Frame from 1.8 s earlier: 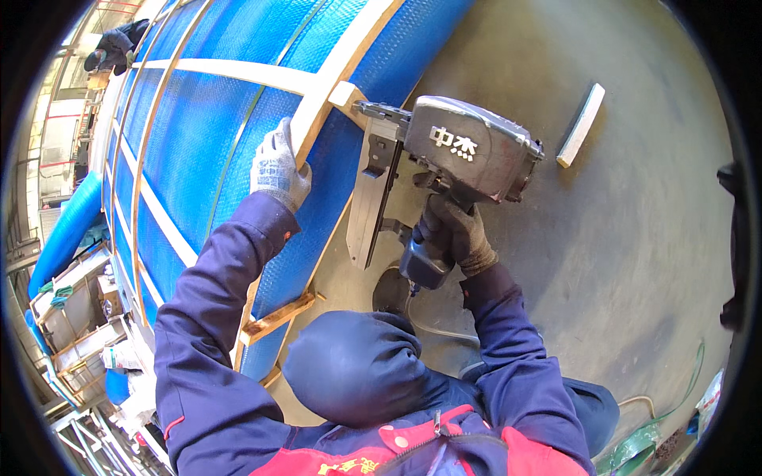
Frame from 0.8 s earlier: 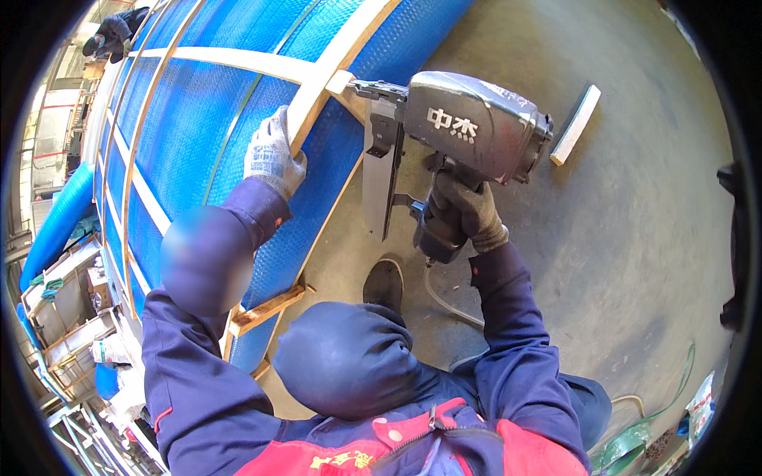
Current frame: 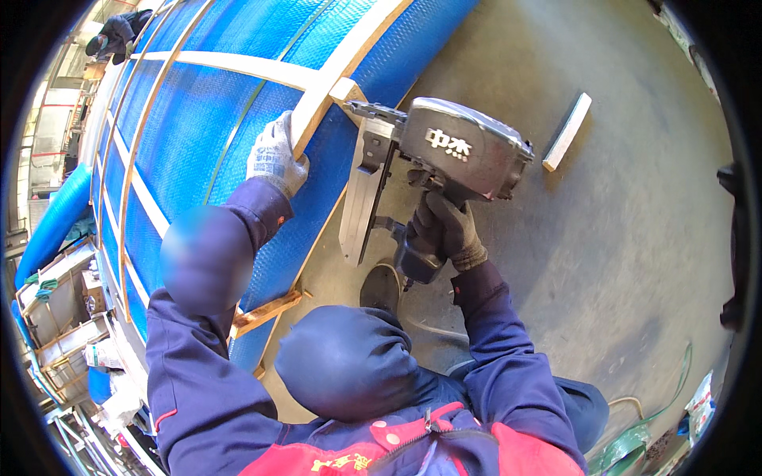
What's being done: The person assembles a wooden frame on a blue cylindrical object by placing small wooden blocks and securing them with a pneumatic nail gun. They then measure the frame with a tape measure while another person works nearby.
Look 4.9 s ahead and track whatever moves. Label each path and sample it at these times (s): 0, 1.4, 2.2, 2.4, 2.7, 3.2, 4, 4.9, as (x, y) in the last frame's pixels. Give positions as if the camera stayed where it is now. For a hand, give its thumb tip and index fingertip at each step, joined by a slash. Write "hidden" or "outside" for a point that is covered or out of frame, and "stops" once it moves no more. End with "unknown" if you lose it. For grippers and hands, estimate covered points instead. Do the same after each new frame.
pneumatic nail gun: (431, 176) (476, 205) (555, 132) (565, 114) stops
short wooden block: (567, 131) (567, 131) (567, 131) (567, 131) (567, 131) (584, 90) (492, 2) outside
left hand: (298, 156)/(283, 112) (300, 159)/(289, 124) (311, 178)/(299, 134) (304, 182)/(291, 141) (294, 188)/(279, 159) (410, 56)/(398, 46) (453, 25)/(448, 23) outside
right hand: (430, 197)/(417, 186) (490, 210)/(474, 204) (508, 90)/(517, 100) (473, 47)/(474, 56) (434, 17)/(438, 24) (570, 83)/(592, 90) (472, 19)/(481, 8) (509, 142)/(521, 171)

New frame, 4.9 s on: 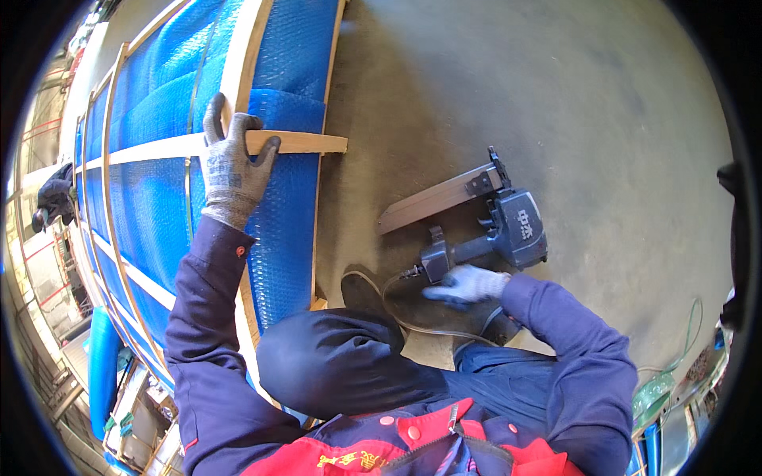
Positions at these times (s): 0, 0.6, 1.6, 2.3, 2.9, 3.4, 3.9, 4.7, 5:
pneumatic nail gun: (486, 228) (472, 197) (400, 180) (415, 155) (415, 155) (415, 155) (416, 162) (396, 181) (398, 178)
right hand: (424, 289)/(448, 296) (465, 210)/(463, 206) (398, 185)/(397, 190) (308, 186)/(316, 158) (338, 165)/(345, 134) (330, 153)/(334, 134) (437, 161)/(424, 161) (398, 190)/(395, 195) (400, 189)/(398, 194)

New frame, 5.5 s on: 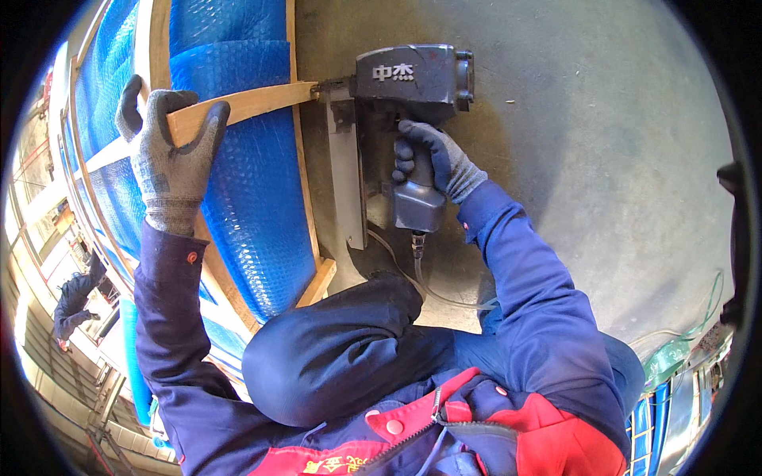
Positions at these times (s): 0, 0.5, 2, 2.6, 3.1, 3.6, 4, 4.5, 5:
pneumatic nail gun: (399, 113) (406, 122) (401, 120) (410, 134) (350, 133) (347, 133) (340, 134) (342, 125) (338, 125)
short wooden block: (250, 102) (250, 104) (250, 99) (231, 114) (201, 123) stops
left hand: (218, 108)/(192, 100) (219, 107)/(191, 98) (221, 105)/(195, 93) (229, 111)/(133, 90) (224, 192)/(180, 170) stops
right hand: (402, 124)/(403, 134) (410, 128)/(406, 136) (407, 129)/(407, 139) (440, 137)/(391, 136) (395, 152)/(365, 153) (379, 152)/(356, 152) (370, 148)/(344, 161) (373, 141)/(353, 143) (367, 142)/(340, 142)

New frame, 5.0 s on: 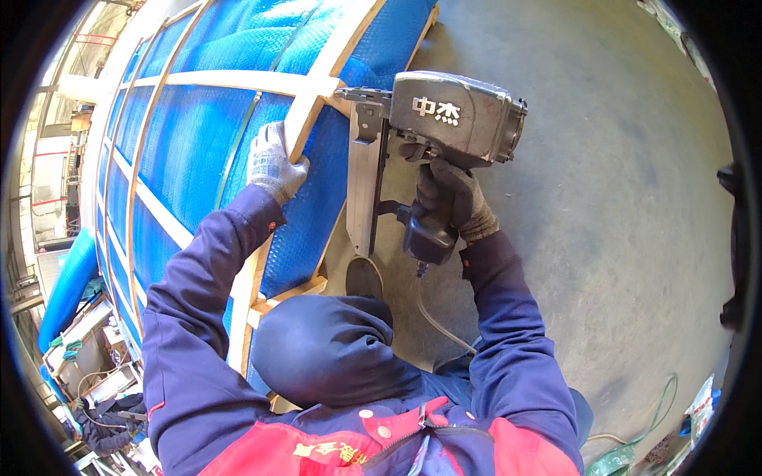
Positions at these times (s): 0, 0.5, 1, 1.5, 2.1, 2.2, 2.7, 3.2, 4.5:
pneumatic nail gun: (429, 145) (464, 175) (433, 163) (432, 157) (547, 100) (559, 112) (629, 401) hidden outside
left hand: (301, 160)/(281, 127) (299, 157)/(281, 124) (296, 165)/(280, 128) (294, 166)/(282, 126) (313, 172)/(294, 134) (313, 185)/(291, 149) outside outside outside
right hand: (438, 161)/(415, 162) (473, 178)/(454, 178) (449, 181)/(411, 176) (447, 178)/(412, 175) (524, 138)/(524, 137) (559, 165)/(564, 156) (616, 441)/(624, 428) (648, 461)/(658, 439) (221, 475)/(219, 466)

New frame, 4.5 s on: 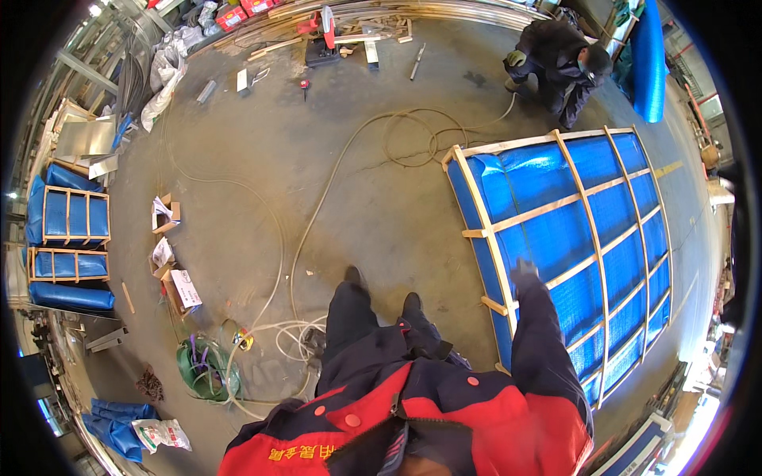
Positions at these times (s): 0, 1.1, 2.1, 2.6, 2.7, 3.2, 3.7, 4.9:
red tape measure: (305, 86) (305, 86) (305, 86) (305, 86) (303, 90) (312, 84) (343, 19) (501, 7)
left hand: (308, 385)/(294, 376) (248, 280)/(239, 279) (240, 145)/(240, 140) (296, 91)/(294, 81) (300, 96)/(299, 86) (312, 90)/(312, 93) (341, 31)/(339, 41) (495, 16)/(492, 18)
right hand: (509, 269)/(512, 268) (402, 153)/(412, 163) (317, 84)/(327, 90) (306, 85)/(312, 91) (304, 86)/(310, 91) (316, 71)/(327, 78) (336, 18)/(350, 21) (491, 3)/(498, 16)

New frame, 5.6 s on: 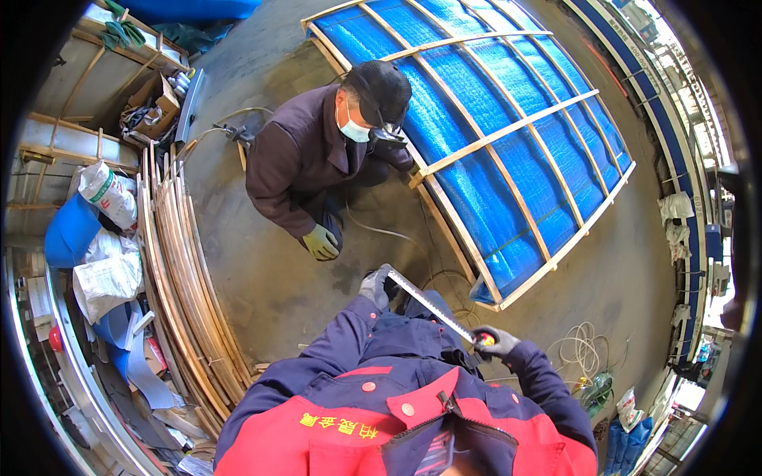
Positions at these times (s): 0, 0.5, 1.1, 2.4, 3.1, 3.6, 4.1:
red tape measure: (485, 340) (509, 299) (433, 87) (449, 222) (471, 221) (476, 252) (481, 289)
left hand: (382, 265)/(387, 270) (360, 272)/(355, 280) (349, 324)/(350, 330) (420, 175)/(417, 178) (443, 210)/(445, 214) (436, 259)/(438, 262) (363, 301)/(372, 307)
right hand: (476, 349)/(472, 335) (502, 289)/(505, 287) (423, 81)/(428, 87) (447, 232)/(445, 239) (461, 233)/(464, 236) (470, 264)/(469, 260) (476, 298)/(474, 290)

